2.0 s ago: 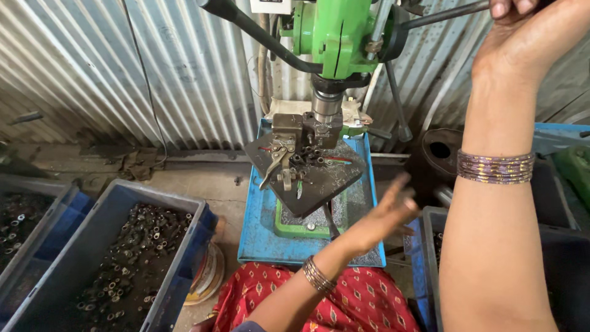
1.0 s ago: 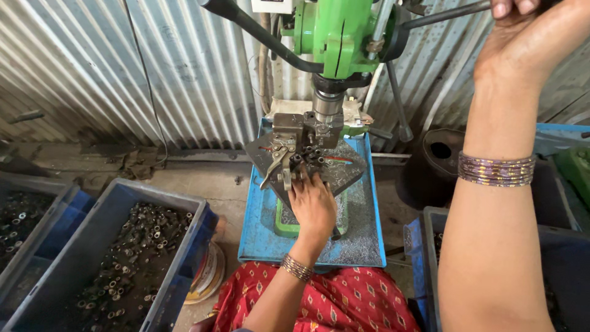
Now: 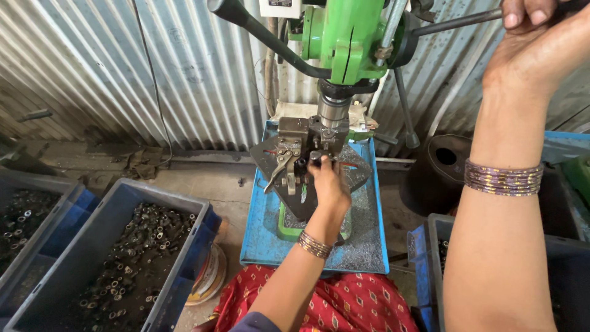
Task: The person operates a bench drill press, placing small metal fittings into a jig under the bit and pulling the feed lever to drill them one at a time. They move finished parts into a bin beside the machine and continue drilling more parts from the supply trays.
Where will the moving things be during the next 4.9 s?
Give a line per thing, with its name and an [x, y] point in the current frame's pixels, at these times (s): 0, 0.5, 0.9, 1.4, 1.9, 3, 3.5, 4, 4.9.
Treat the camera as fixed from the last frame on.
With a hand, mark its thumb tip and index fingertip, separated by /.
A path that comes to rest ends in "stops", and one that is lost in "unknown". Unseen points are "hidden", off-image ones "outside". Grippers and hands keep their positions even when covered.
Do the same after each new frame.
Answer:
drill press feed lever: [459, 22] [459, 22] [460, 23] [462, 30] [460, 56] [456, 63] [456, 64] stops
metal jig clamp lever: [278, 170] [278, 170] [275, 175] [317, 163] stops
left hand: [325, 156]/[317, 152] [326, 152]/[320, 149] [307, 161]/[295, 146] [296, 124]/[283, 114] [290, 119]/[284, 114] stops
right hand: outside/[545, 31] outside/[544, 34] outside/[543, 36] [584, 11]/[538, 54] [567, 75]/[519, 112] [562, 87]/[513, 122] [560, 92]/[513, 125] [558, 96]/[511, 129] [556, 103]/[509, 135]

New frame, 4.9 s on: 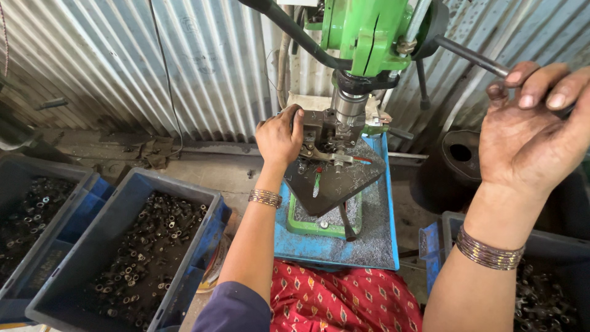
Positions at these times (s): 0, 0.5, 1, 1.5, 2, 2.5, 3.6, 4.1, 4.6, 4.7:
drill press feed lever: [481, 60] [480, 62] [479, 64] [478, 65] [475, 67] [475, 69] [489, 10] [483, 8] [477, 8] [478, 9]
metal jig clamp lever: [329, 157] [329, 157] [329, 157] [329, 157] [329, 157] [329, 157] [294, 154] [329, 157] stops
left hand: [300, 111]/[297, 109] [300, 112]/[297, 109] [300, 111]/[297, 108] [300, 112]/[297, 108] [300, 111]/[297, 108] [300, 110]/[297, 108] [288, 155]/[283, 153] [326, 146]/[342, 142] [356, 179]/[345, 156] [347, 176]/[343, 159]
right hand: outside/[538, 132] outside/[537, 134] [588, 103]/[534, 135] [587, 105]/[531, 137] [587, 109]/[532, 140] [586, 113]/[532, 144] outside outside/[572, 3] outside/[572, 6] outside/[567, 13]

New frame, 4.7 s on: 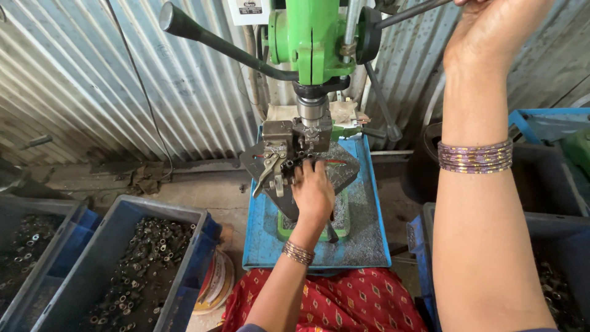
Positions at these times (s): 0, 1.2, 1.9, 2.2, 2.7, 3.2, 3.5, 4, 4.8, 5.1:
drill press feed lever: [419, 9] [422, 10] [426, 11] [429, 26] [428, 50] [424, 52] [422, 52] [421, 54] [420, 58] [419, 59]
left hand: [327, 179]/[321, 164] [308, 153]/[304, 151] [280, 131]/[262, 113] [280, 126]/[268, 119] [276, 125]/[270, 120] stops
right hand: outside/[498, 5] outside/[500, 13] outside/[507, 12] outside/[501, 44] [532, 53]/[485, 94] [517, 64]/[476, 105] [510, 65]/[470, 107] [506, 72]/[467, 113] [510, 79]/[469, 119] [511, 82]/[471, 120]

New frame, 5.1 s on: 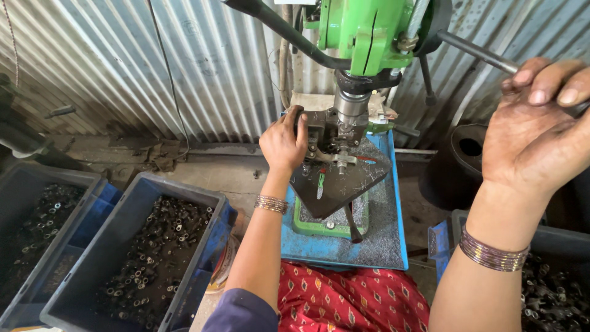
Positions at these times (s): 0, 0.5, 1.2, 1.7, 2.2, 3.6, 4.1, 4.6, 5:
drill press feed lever: [485, 55] [484, 57] [483, 61] [481, 62] [478, 66] hidden hidden hidden hidden
left hand: [303, 114]/[299, 106] [303, 114]/[299, 107] [302, 115]/[299, 108] [302, 114]/[299, 107] [303, 114]/[300, 107] [348, 166]/[363, 166] [410, 275]/[410, 271] [268, 266]/[276, 261] [239, 281]/[246, 276]
right hand: outside/[537, 129] outside/[537, 132] outside/[538, 134] outside/[539, 135] outside/[534, 141] unknown

